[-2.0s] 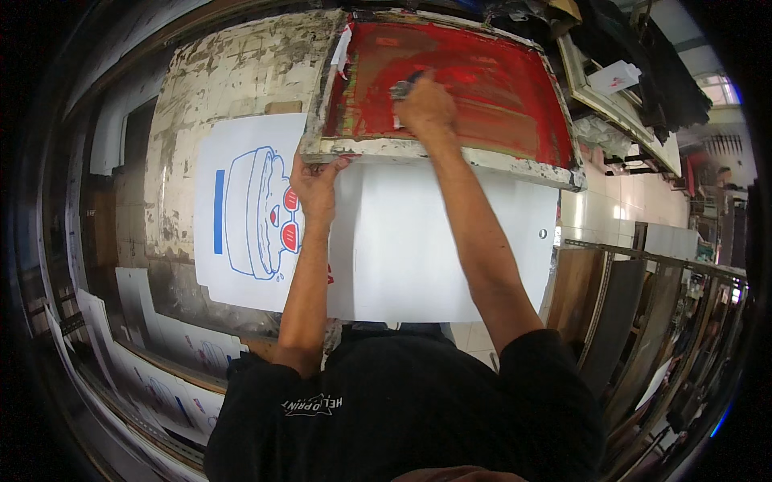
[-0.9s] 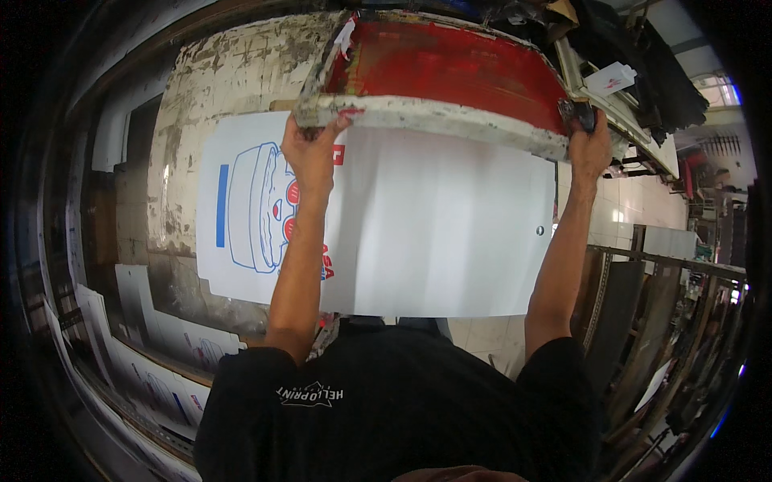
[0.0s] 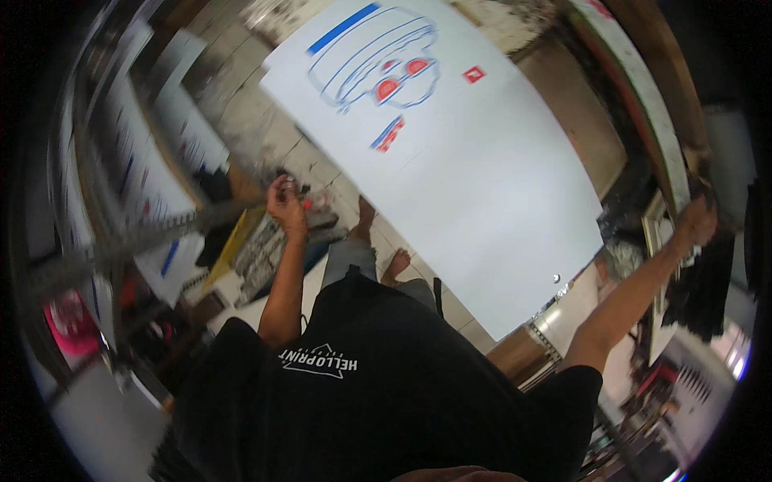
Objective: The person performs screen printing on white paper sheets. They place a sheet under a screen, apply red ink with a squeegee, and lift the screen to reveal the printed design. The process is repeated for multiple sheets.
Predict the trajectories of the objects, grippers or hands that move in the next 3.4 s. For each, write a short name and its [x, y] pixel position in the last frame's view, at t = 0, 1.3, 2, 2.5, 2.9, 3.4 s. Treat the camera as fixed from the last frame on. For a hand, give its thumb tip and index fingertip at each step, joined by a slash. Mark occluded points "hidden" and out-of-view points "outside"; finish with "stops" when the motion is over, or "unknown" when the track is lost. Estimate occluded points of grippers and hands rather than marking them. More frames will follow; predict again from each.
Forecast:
screen printing frame with red ink: [639, 102] [695, 97] [704, 111] [689, 100] [700, 117] [688, 91]
paper sheet printed JUST PICTURE: hidden hidden hidden hidden [449, 105] [421, 107]
left hand: [292, 183]/[288, 175] [372, 101]/[354, 100] [411, 122]/[395, 109] [437, 101]/[428, 92] [407, 88]/[396, 89] [381, 90]/[374, 91]
right hand: [702, 195]/[712, 201] [731, 218]/[739, 221] [725, 215]/[732, 220] [722, 222]/[738, 223] [746, 246]/[748, 243] [729, 216]/[740, 215]

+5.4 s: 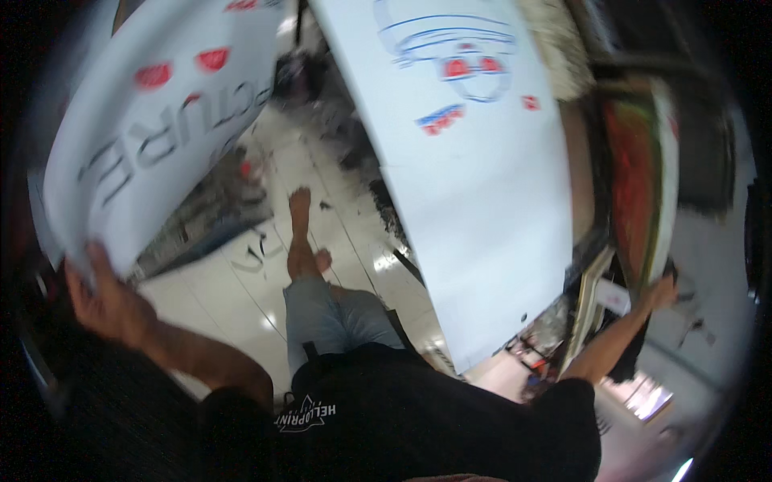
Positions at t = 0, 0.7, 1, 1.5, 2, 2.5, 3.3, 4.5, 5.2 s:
screen printing frame with red ink: [637, 181] [639, 173] [631, 179] [622, 182] [605, 178] [571, 172] [564, 177] [591, 185] [614, 183]
small squeegee: hidden [664, 252] [656, 258] [638, 262] [595, 267] [556, 159] [557, 240] [584, 277] [644, 279]
paper sheet printed JUST PICTURE: [163, 120] [701, 268] [628, 232] [649, 222] stops
left hand: [89, 246]/[82, 238] [518, 55]/[503, 43] [507, 123]/[505, 118] [535, 122]/[539, 87] [551, 115]/[549, 85] [498, 119]/[502, 87] [493, 121]/[492, 83] [524, 107]/[528, 74] [607, 88]/[601, 58]
right hand: [664, 273]/[671, 269] [660, 251]/[666, 257] [654, 256]/[660, 262] [640, 268]/[645, 270] [595, 268]/[599, 275] [559, 158]/[576, 170] [548, 237]/[573, 253] [576, 273]/[596, 286] [645, 277]/[653, 287]

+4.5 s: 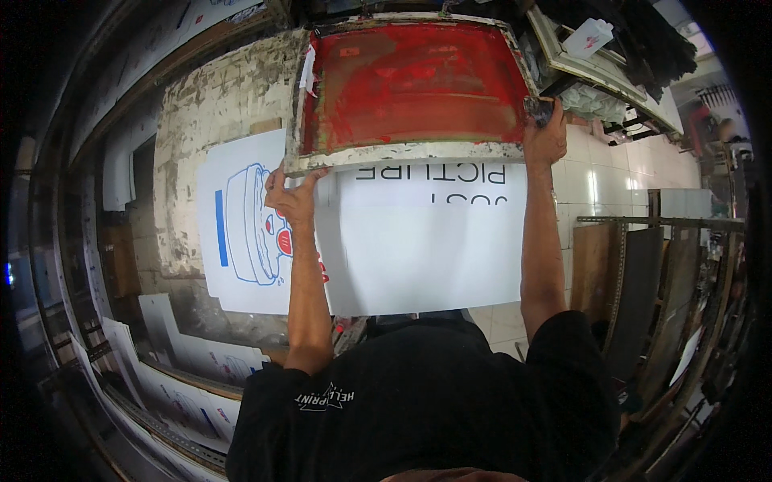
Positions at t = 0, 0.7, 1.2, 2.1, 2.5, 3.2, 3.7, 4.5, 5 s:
screen printing frame with red ink: [416, 89] [422, 43] [426, 36] [464, 14] [440, 12] [452, 28] [339, 42] [415, 62] [404, 87]
small squeegee: [539, 110] [570, 29] [572, 21] hidden hidden [575, 18] [574, 29] [569, 48] [553, 104]
large white pizza box sheet with blue cartoon: [374, 229] [374, 229] [374, 229] [374, 229] [374, 229] [374, 229] [394, 218] [372, 220] [372, 220]
paper sheet printed JUST PICTURE: [425, 184] [425, 184] [420, 148] [268, 340] [298, 362] [293, 313] hidden hidden hidden
left hand: [321, 169]/[289, 161] [280, 97]/[249, 97] [361, 170]/[330, 162] [284, 399]/[275, 398] [328, 408]/[321, 407] [261, 346]/[258, 348] [384, 187]/[375, 155] [334, 125]/[285, 115] [323, 160]/[293, 147]
right hand: [530, 118]/[556, 99] [567, 29]/[587, 16] [569, 21]/[589, 8] [574, 10]/outside [571, 9]/[592, 0] [570, 16]/[591, 5] [566, 12]/[576, 0] [565, 49]/[586, 34] [540, 100]/[561, 91]

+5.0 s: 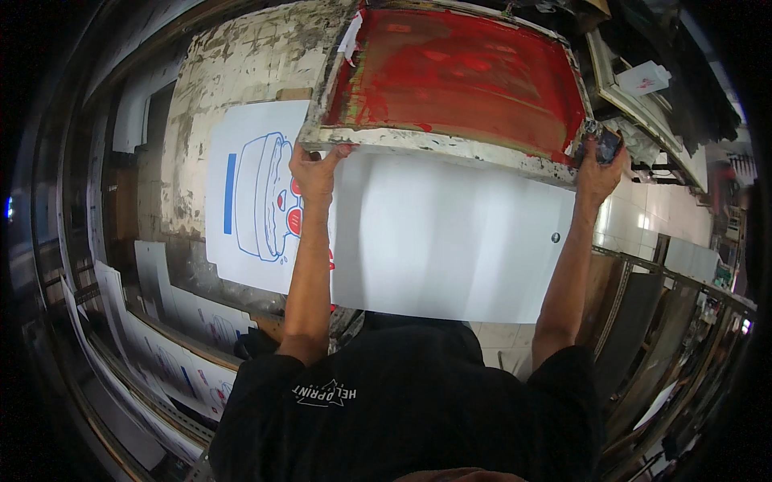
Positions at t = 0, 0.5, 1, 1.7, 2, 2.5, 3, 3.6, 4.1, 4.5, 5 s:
screen printing frame with red ink: [456, 87] [455, 89] [458, 96] [460, 100] [462, 96] [472, 85] [492, 50] [481, 31] [541, 42] [538, 33] [540, 30]
small squeegee: [601, 143] [415, 87] [413, 104] [544, 134] [563, 136] [592, 134] [642, 67] [642, 55] [641, 45] [643, 35] [642, 31]
left hand: [352, 145]/[322, 124] [356, 161]/[325, 138] [357, 170]/[329, 151] [352, 171]/[326, 152] [353, 169]/[327, 151] [335, 143]/[309, 125] [316, 38]/[294, 57] [258, 157]/[222, 148] [287, 300]/[310, 291] [292, 293]/[309, 275] [293, 282]/[309, 264]
right hand: [589, 136]/[611, 131] [407, 92]/[450, 67] [402, 120]/[442, 87] [538, 140]/[571, 130] [545, 140]/[584, 129] [581, 136]/[619, 127] [639, 72]/[658, 63] [642, 47]/[665, 44] [641, 47]/[663, 38] [638, 35]/[660, 33] [639, 34]/[660, 33]

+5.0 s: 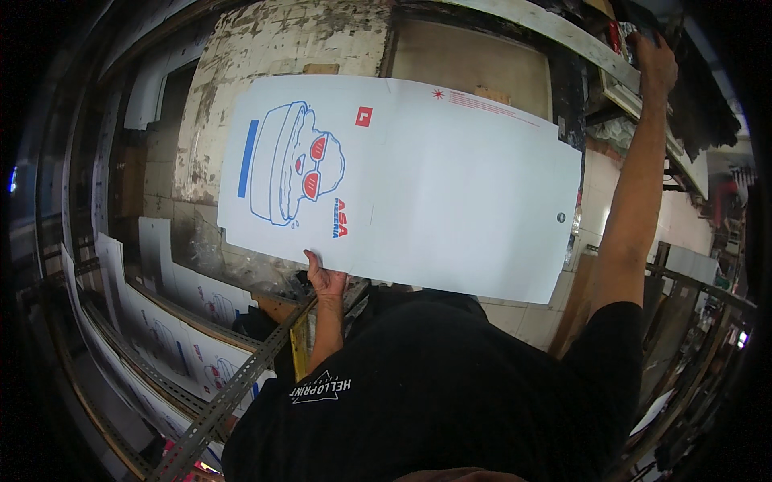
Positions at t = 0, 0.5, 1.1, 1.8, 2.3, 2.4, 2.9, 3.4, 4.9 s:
screen printing frame with red ink: [549, 27] [541, 12] [514, 6] [483, 53] [485, 65] [481, 67] [482, 71] [500, 94] [492, 87]
small squeegee: [639, 29] [641, 31] [643, 39] [626, 87] [580, 55] [564, 34] [541, 23] hidden [542, 29]
large white pizza box sheet with blue cartoon: [404, 188] [337, 184] [296, 177] [303, 187] stops
left hand: [304, 250]/[320, 236] [244, 277]/[258, 257] [204, 263]/[223, 249] [371, 66]/[342, 55] [372, 118]/[341, 101] [373, 124]/[344, 107] [365, 129]/[340, 110] [348, 109]/[332, 99] [362, 117]/[343, 102]
right hand: [636, 31]/[655, 31] [637, 26]/[658, 27] [638, 35]/[657, 34] [611, 86]/[646, 80] [580, 63]/[590, 46] [564, 43]/[568, 24] [548, 30]/[550, 11] [634, 203]/[643, 199] [535, 209]/[541, 202]

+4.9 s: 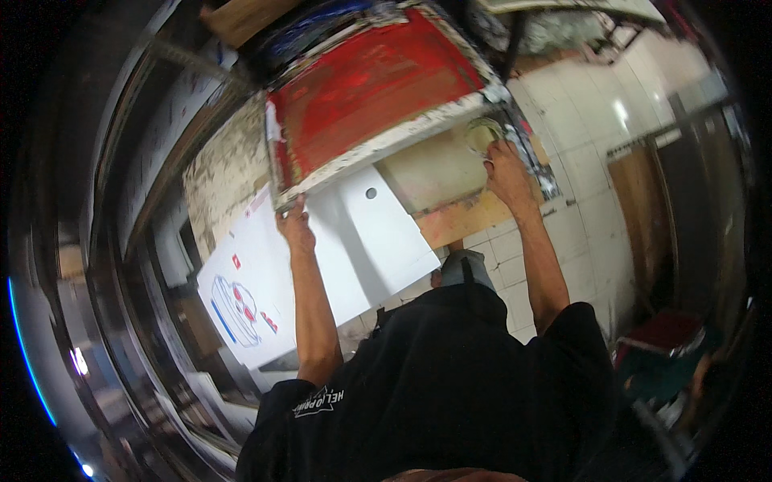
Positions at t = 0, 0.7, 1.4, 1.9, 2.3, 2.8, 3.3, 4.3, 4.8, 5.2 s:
screen printing frame with red ink: [380, 96] [352, 99] stops
large white pizza box sheet with blue cartoon: [314, 255] [314, 255] [290, 280] [272, 293] [272, 291] [293, 280] [278, 290] [280, 285] stops
left hand: [302, 195]/[287, 193] [276, 253]/[269, 261] [271, 362]/[275, 353] [257, 372]/[263, 361] [262, 373]/[271, 364] [210, 324]/[203, 324] [220, 250]/[223, 245] stops
right hand: [492, 168]/[493, 158] [447, 186]/[446, 176] [401, 231]/[407, 212] [351, 252]/[352, 232] [348, 244]/[352, 226] [364, 220]/[376, 203] [357, 225]/[362, 210] stops

